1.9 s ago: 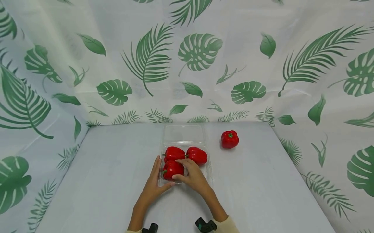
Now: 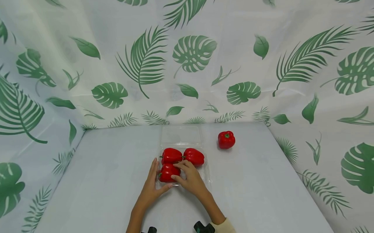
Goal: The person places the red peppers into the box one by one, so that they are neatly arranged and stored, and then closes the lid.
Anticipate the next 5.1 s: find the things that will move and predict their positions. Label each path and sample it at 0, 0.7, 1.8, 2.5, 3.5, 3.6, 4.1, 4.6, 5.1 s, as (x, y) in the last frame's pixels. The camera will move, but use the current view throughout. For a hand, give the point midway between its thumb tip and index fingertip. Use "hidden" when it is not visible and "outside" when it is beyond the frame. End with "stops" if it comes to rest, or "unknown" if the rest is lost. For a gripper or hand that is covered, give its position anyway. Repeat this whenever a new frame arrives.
red bell pepper: (226, 140) (226, 140) (226, 140) (226, 139) (227, 140) (227, 141) (219, 144) (210, 149) (199, 161)
right hand: (179, 171) (181, 170) (238, 141) (233, 138) (234, 140) (234, 140) (225, 142) (216, 146) (206, 159)

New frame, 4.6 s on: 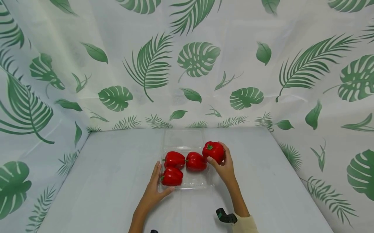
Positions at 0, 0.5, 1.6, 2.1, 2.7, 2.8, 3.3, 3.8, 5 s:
red bell pepper: (213, 152) (202, 164) (198, 174) (198, 175) stops
right hand: (219, 150) (208, 163) (201, 174) (202, 174) (200, 174) (200, 175) (200, 173) (200, 174) (208, 167)

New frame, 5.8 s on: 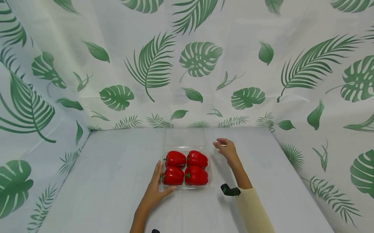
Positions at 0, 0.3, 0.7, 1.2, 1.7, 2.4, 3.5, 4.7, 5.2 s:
clear plastic clamshell box: (186, 161) (186, 161) (186, 161) (186, 156) (186, 160) (185, 167) stops
right hand: (221, 141) (216, 142) (214, 142) (215, 141) (218, 145) (218, 155) (221, 169) (220, 188) (219, 189)

